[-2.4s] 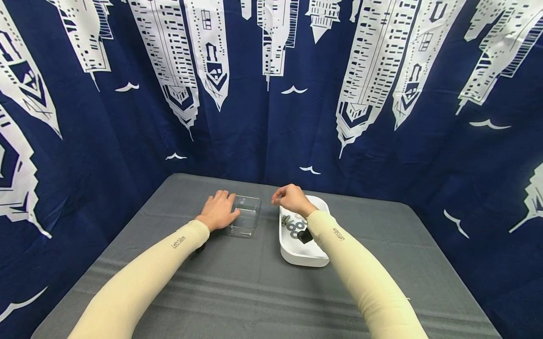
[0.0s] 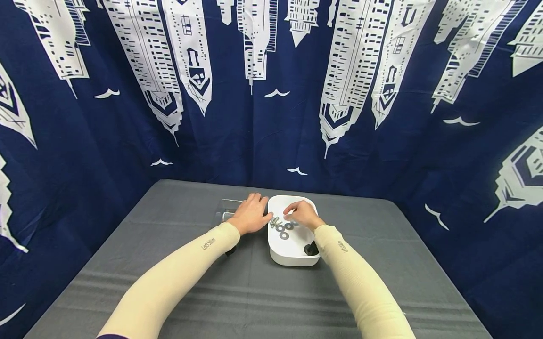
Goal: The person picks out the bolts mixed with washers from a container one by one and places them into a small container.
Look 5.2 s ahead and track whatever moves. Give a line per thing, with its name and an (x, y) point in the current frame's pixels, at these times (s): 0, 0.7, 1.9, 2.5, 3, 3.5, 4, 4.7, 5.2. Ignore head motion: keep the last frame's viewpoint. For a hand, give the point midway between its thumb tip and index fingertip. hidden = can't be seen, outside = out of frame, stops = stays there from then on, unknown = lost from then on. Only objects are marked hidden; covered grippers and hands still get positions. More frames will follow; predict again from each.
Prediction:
small silver bolt: hidden hidden hidden hidden hidden hidden (279, 221) (281, 214) (282, 208)

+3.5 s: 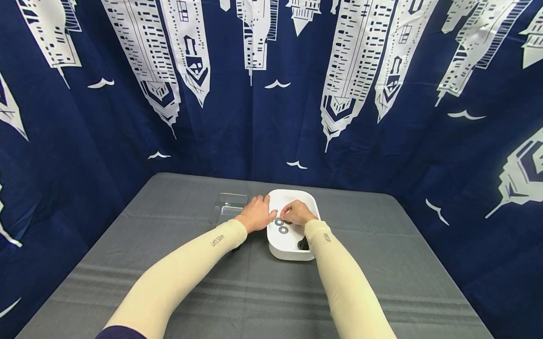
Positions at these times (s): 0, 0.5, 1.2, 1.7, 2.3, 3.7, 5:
small silver bolt: hidden (279, 216) (281, 209) (282, 203) (279, 200) (260, 193) (241, 194)
left hand: (277, 205) (277, 206) (278, 205) (278, 205) (275, 203) (251, 199) (231, 199)
right hand: (288, 219) (287, 216) (291, 210) (293, 204) (290, 200) (271, 194) (253, 193)

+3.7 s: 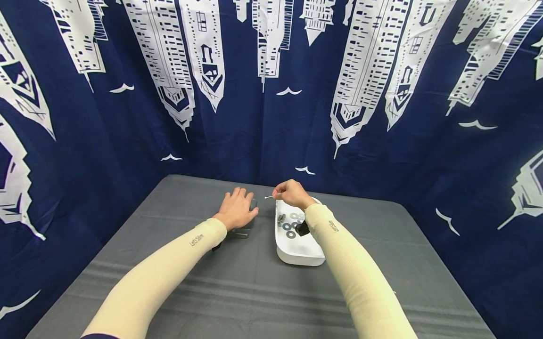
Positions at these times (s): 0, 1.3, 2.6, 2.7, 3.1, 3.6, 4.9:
small silver bolt: (269, 197) (251, 197) (239, 198) (239, 198) (237, 203) (240, 220) hidden
left hand: (261, 202) (241, 202) (235, 204) (235, 204) (235, 204) (235, 204) (240, 203)
right hand: (280, 198) (262, 197) (250, 198) (250, 198) (248, 202) (249, 204) (268, 203)

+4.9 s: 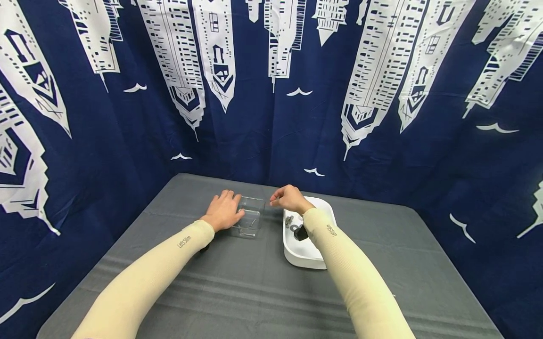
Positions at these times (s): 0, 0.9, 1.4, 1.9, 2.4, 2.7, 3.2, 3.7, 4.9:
left hand: (248, 203) (263, 204) (271, 204) (280, 205) (289, 207) (291, 208) (294, 209) stops
right hand: (277, 204) (295, 207) (300, 211) (304, 215) (305, 218) (305, 220) (304, 223) (304, 224) (300, 219)

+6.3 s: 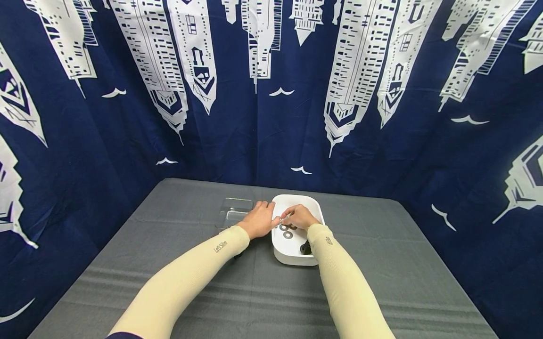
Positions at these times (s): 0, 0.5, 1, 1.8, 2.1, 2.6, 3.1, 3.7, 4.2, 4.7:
small silver bolt: hidden hidden hidden (282, 222) (282, 221) (282, 217) (284, 213) (284, 208) (281, 205) (276, 203)
left hand: (282, 211) (282, 210) (281, 210) (281, 210) (281, 209) (281, 211) (281, 211) (281, 211) (275, 208) (266, 203)
right hand: (288, 222) (288, 222) (289, 222) (292, 223) (292, 220) (292, 217) (295, 213) (295, 208) (292, 205) (286, 203)

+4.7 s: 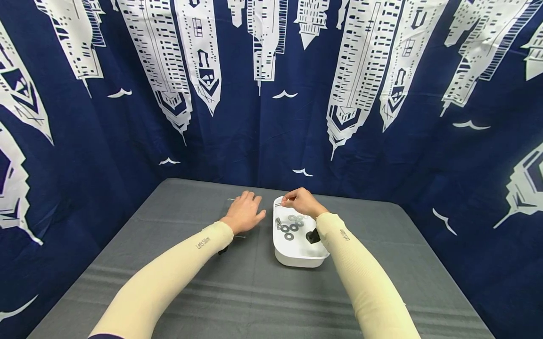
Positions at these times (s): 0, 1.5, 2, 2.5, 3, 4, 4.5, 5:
small silver bolt: (278, 204) (262, 201) (256, 199) (249, 198) (242, 198) (235, 200) (232, 225) (232, 225)
left hand: (268, 204) (240, 203) (236, 204) stops
right hand: (288, 204) (272, 202) (266, 200) (259, 198) (253, 197) (244, 200) stops

